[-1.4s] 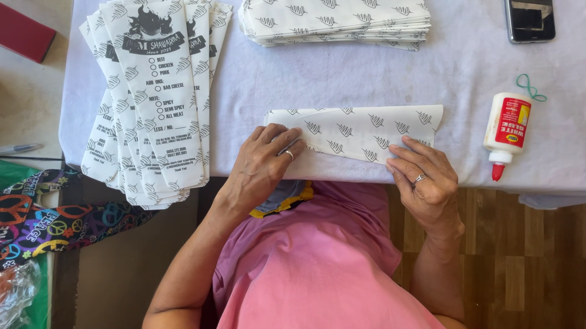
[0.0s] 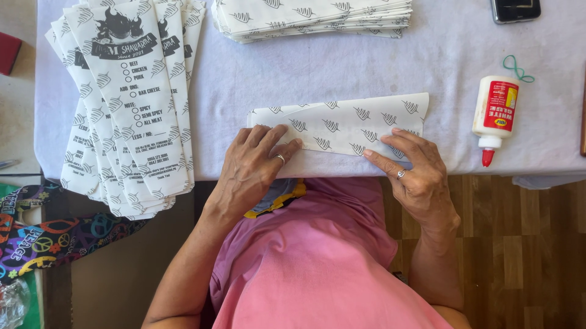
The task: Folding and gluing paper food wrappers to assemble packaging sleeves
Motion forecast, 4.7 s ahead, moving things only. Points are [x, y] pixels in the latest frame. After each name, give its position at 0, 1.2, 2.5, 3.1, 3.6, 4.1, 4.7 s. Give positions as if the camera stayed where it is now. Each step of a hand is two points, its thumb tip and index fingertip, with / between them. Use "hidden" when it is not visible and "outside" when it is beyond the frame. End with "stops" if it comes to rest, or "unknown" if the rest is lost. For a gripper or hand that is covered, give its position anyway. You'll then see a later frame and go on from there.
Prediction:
left hand: [284, 147]/[294, 144] [291, 157]/[295, 143] [355, 134]/[354, 129] [260, 122]/[242, 97] [316, 138]/[308, 105] [305, 146]/[299, 106] [307, 144]/[298, 105]
right hand: [382, 158]/[367, 154] [360, 148]/[361, 140] [363, 152]/[376, 97] [360, 154]/[376, 97] [360, 154]/[378, 98] [304, 186]/[315, 109] [409, 121]/[427, 87]

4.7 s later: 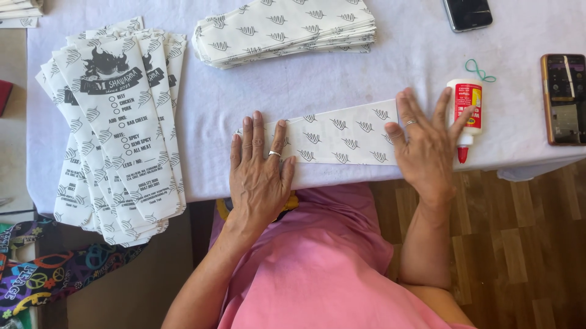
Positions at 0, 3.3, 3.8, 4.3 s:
right hand: [385, 126]/[400, 94] [353, 135]/[379, 94] [425, 130]/[435, 106] [471, 116]/[482, 100]

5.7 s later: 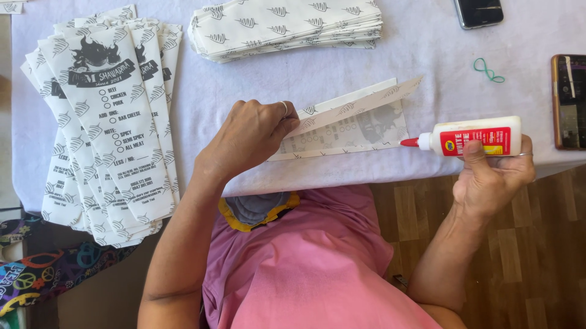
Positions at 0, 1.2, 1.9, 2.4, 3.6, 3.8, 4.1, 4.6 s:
white glue bottle with red cap: [472, 138] [478, 123] [481, 136] [481, 136] [491, 122] [448, 125] [394, 124] [473, 120]
printed paper shawarma wrapper: [330, 126] [327, 125] [323, 127] [279, 17] [293, 33] stops
printed paper shawarma wrapper: [114, 122] [114, 122] [114, 122] [265, 134] [318, 119] [318, 119] [317, 118] [324, 117]
left hand: [292, 118]/[284, 125] [297, 180]/[312, 145] [313, 199]/[316, 147] [221, 172]/[209, 149] [292, 144]/[291, 133] [287, 130]/[276, 134] [285, 124]/[274, 128] [280, 116]/[271, 123]
right hand: [467, 139]/[493, 149] [490, 112]/[511, 111] [367, 177]/[384, 127] [345, 58]/[338, 18] [495, 123]/[505, 119] [451, 133]/[478, 120] [392, 131]/[428, 118] [467, 121]/[506, 124]

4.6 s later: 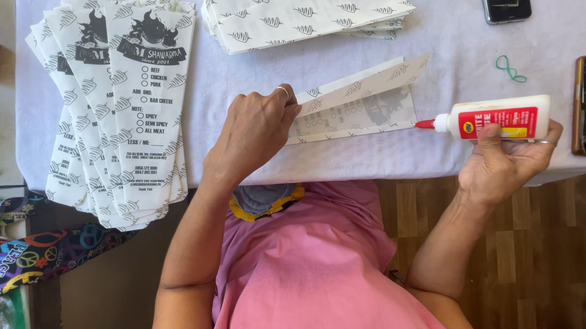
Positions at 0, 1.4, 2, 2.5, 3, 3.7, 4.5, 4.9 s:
white glue bottle with red cap: [493, 120] [503, 117] [499, 117] [499, 117] [499, 117] [499, 117] [518, 126] [461, 132]
printed paper shawarma wrapper: [337, 108] [328, 111] [331, 106] [303, 97] [300, 13] [305, 7] stops
printed paper shawarma wrapper: [147, 102] [147, 102] [147, 102] [147, 102] [309, 163] [338, 108] [334, 105] [330, 105]
left hand: [292, 104]/[282, 111] [283, 143]/[312, 120] [319, 170]/[316, 126] [303, 169]/[271, 121] [282, 186]/[297, 161] [215, 111]/[217, 94] [316, 132]/[316, 121] [314, 134]/[316, 125]
right hand: [486, 120]/[527, 126] [510, 108]/[525, 93] [339, 178]/[349, 119] [400, 138]/[418, 103] [347, 51]/[353, 1] [448, 111]/[461, 97] [515, 133]/[549, 110] [455, 139]/[487, 137]

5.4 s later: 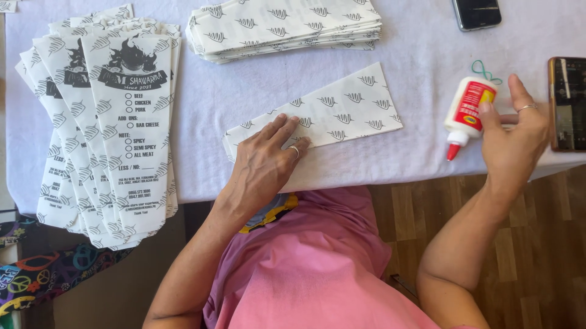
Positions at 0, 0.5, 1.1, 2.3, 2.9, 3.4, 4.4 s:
left hand: [293, 145]/[305, 140] [303, 147]/[309, 142] [305, 153]/[308, 140] [245, 160]/[257, 152] [258, 159]/[272, 150] [255, 160]/[272, 148] [266, 149]/[233, 120]
right hand: [486, 103]/[516, 78] [378, 129]/[375, 128] [376, 132]/[374, 128] [375, 127]/[376, 128] [338, 128]/[342, 123] [332, 140]/[327, 91] [340, 126]/[352, 66]

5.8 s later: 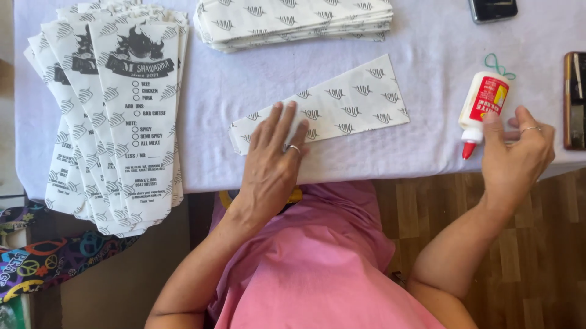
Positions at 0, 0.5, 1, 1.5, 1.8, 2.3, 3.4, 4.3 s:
white glue bottle with red cap: [483, 107] [510, 121] [424, 120] [470, 116] [392, 127] [287, 140] [469, 118] [469, 118]
left hand: [302, 146]/[302, 125] [292, 131]/[300, 130] [294, 119]/[290, 123] [294, 112]/[287, 118] [291, 106]/[287, 112] [283, 102]/[284, 111] [296, 139]/[299, 142] [295, 148]/[309, 142]
right hand: [491, 118]/[521, 108] [491, 130]/[505, 116] [413, 126]/[433, 115] [457, 118]/[481, 108] [380, 138]/[403, 122] [283, 149]/[304, 137] [378, 131]/[376, 133] [369, 139]/[370, 129]

